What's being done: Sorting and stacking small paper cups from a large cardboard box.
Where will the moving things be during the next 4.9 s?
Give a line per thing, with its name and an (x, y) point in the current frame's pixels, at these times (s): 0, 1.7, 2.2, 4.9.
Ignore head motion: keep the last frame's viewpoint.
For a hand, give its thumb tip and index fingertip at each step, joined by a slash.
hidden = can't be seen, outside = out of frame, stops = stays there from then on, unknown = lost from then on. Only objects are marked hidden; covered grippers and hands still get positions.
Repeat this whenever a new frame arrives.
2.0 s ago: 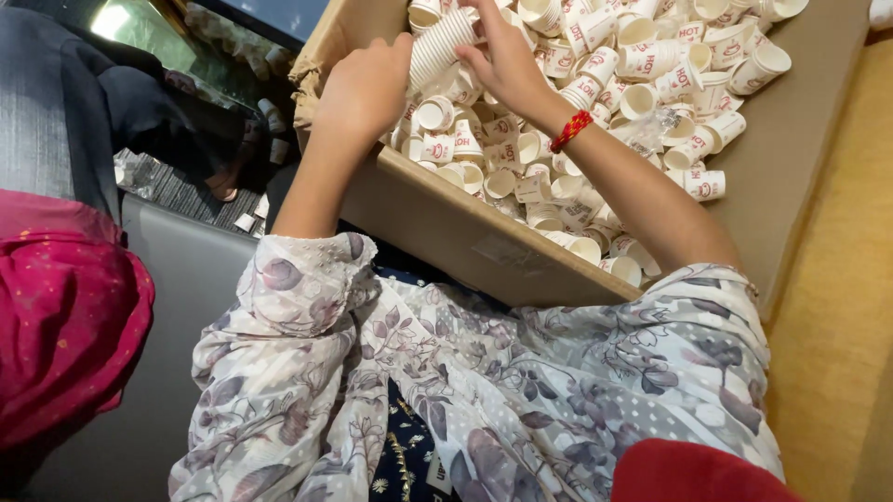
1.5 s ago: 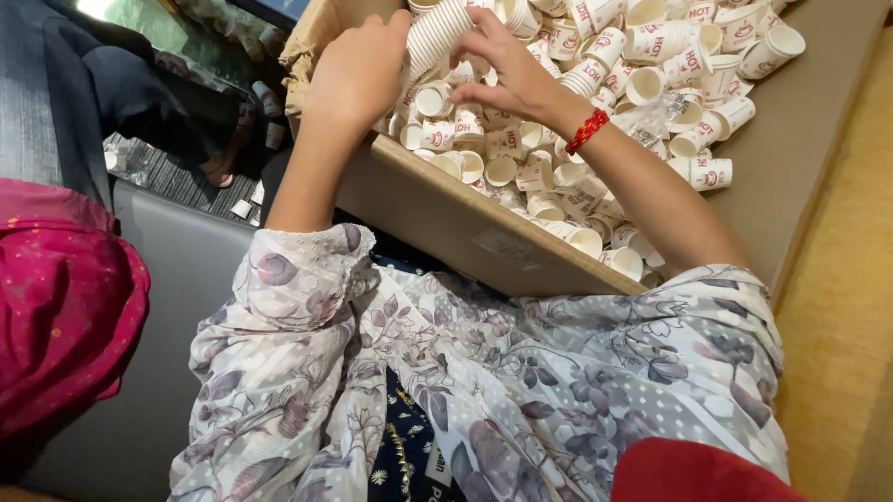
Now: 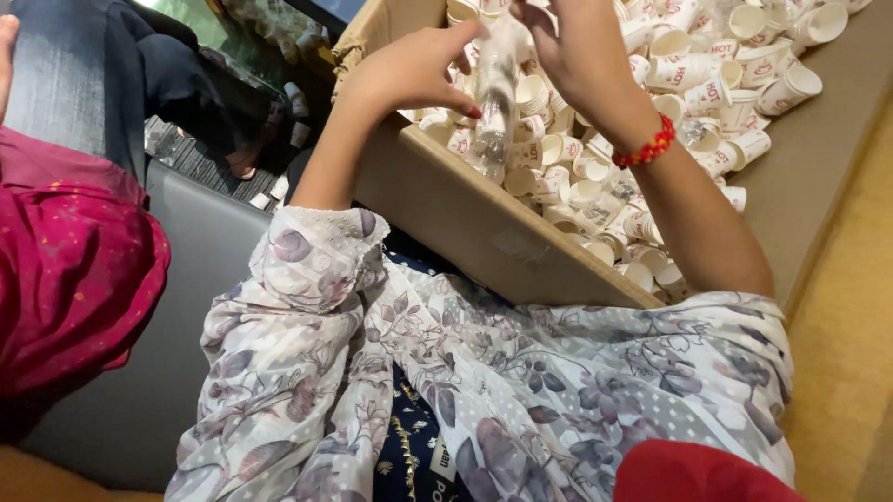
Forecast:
stack of white paper cups: (453, 63) (487, 32) (466, 53) (456, 44)
clear printed plastic sleeve: (494, 91) (468, 74) (457, 89) (444, 71)
left hand: (482, 116)/(491, 25) (501, 71)/(496, 7) (474, 2)/(487, 22) (485, 76)/(484, 15)

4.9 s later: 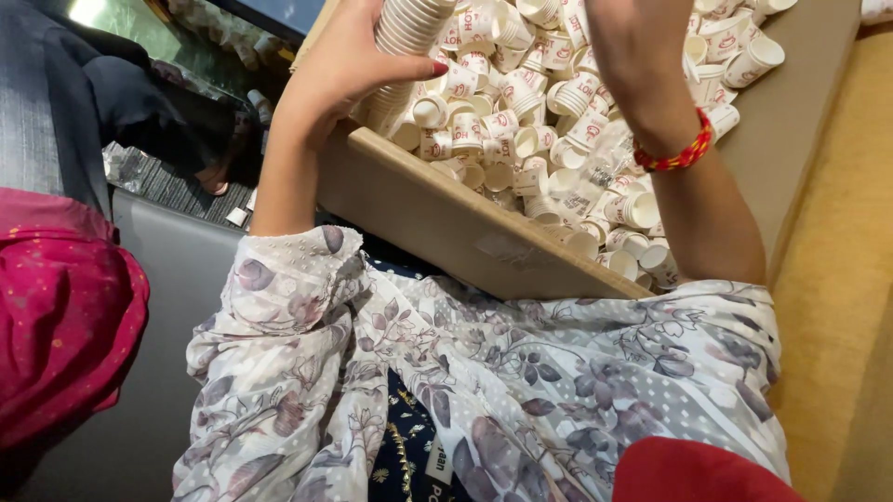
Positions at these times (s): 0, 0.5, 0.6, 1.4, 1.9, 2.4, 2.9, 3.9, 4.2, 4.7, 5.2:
stack of white paper cups: (405, 42) (416, 40) (415, 40) (405, 59) (413, 40) (398, 49) (407, 56) outside (450, 1) (444, 14) (434, 27)
clear printed plastic sleeve: (396, 70) (416, 40) (415, 40) (405, 59) (413, 40) (405, 36) (414, 39) outside (450, 1) (444, 14) (434, 27)
left hand: (437, 71)/(429, 10) (441, 92)/outside (441, 92)/outside outside outside/(433, 4) (448, 77)/outside (443, 57)/(427, 1) (442, 58)/outside (436, 77)/outside (423, 76)/outside (430, 32)/outside

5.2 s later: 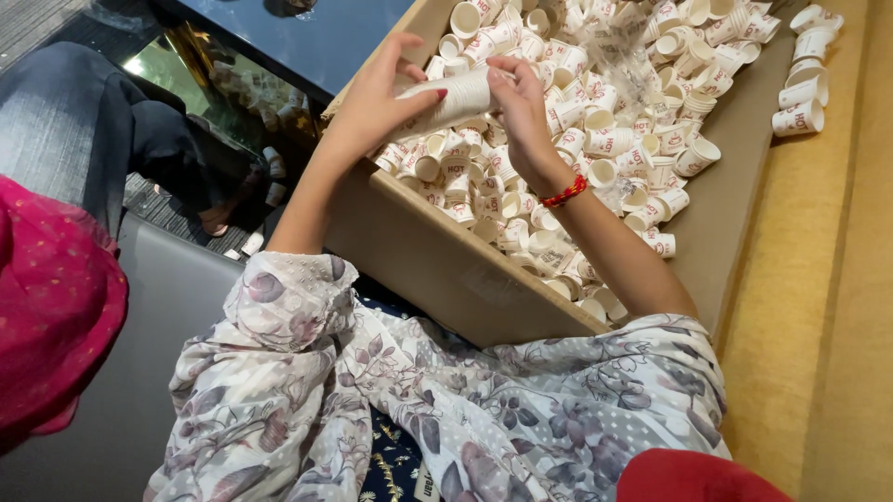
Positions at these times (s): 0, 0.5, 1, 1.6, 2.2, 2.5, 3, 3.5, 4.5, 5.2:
stack of white paper cups: (444, 102) (403, 59) outside outside outside stops
clear printed plastic sleeve: (444, 102) (403, 59) outside outside outside stops
left hand: (441, 105)/(425, 53) (438, 80)/(402, 13) outside (312, 4)/outside (377, 58)/outside (459, 179)/(488, 131) (440, 170)/(459, 141) (447, 188)/(461, 145) stops
right hand: (493, 67)/(488, 57) (440, 107)/(419, 114) (390, 270)/(349, 251) (401, 291)/(383, 277) (426, 192)/(409, 166) (437, 205)/(426, 186) (450, 218)/(442, 214) (452, 214)/(448, 202) (451, 224)/(438, 207) (453, 214)/(438, 194)

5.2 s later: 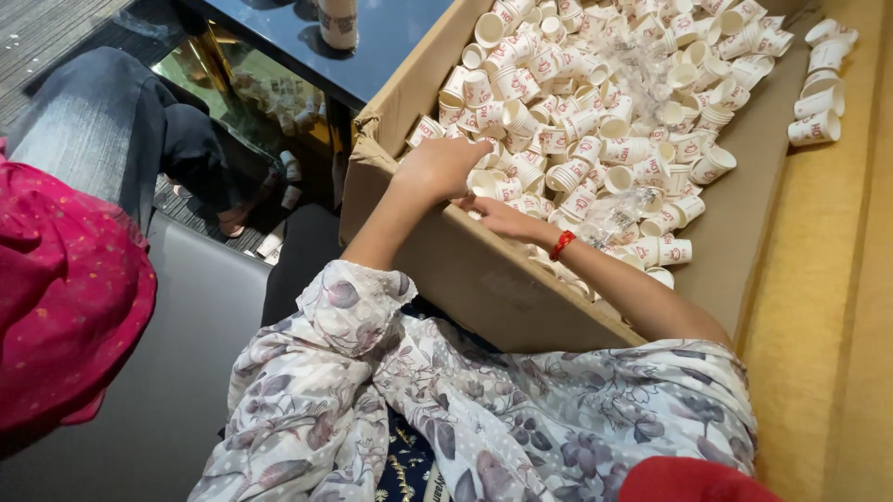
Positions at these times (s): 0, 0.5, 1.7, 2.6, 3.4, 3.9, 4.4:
stack of white paper cups: (480, 183) (485, 161) (484, 167) (510, 177) hidden hidden hidden
left hand: (461, 199)/(476, 156) (470, 178)/(484, 135) (471, 186)/(488, 148) (477, 202)/(486, 162) unknown
right hand: (467, 222)/(453, 202) (502, 122)/(475, 141) (518, 199)/(507, 180) (560, 177)/(563, 182) unknown

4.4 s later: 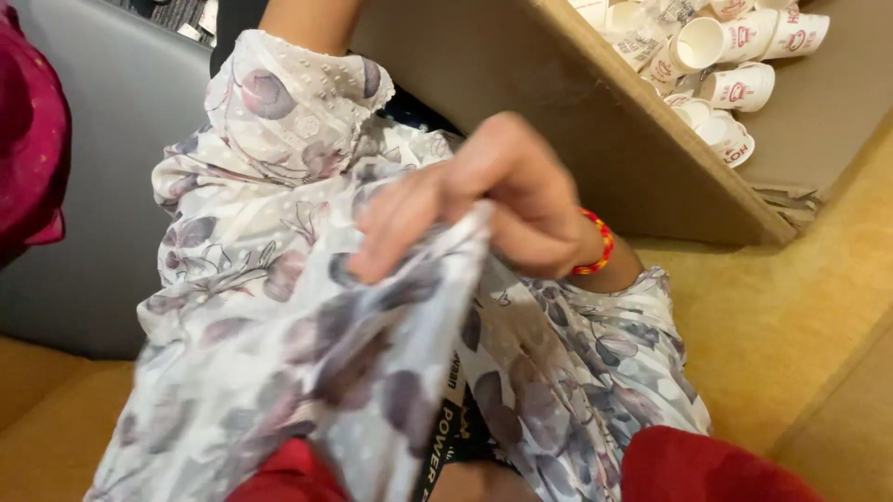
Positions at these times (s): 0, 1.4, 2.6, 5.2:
right hand: (454, 250)/(448, 238) (386, 337)/(369, 321) (464, 221)/(474, 220) unknown

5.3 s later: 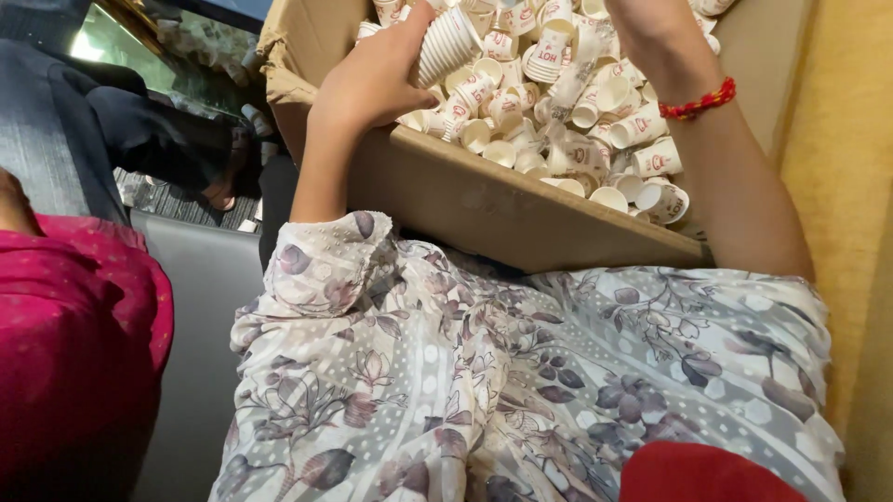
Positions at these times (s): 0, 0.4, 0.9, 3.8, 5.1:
stack of white paper cups: (444, 46) (455, 34) (461, 61) (469, 43) outside
clear printed plastic sleeve: (572, 84) (572, 84) (572, 84) (554, 98) (566, 58)
left hand: (433, 101)/(428, 17) (435, 99)/(438, 6) (418, 91)/(438, 35) (430, 92)/(447, 14) (480, 12)/outside
right hand: outside (520, 15)/(523, 8) (551, 79)/(541, 49) (526, 80)/(528, 66) outside

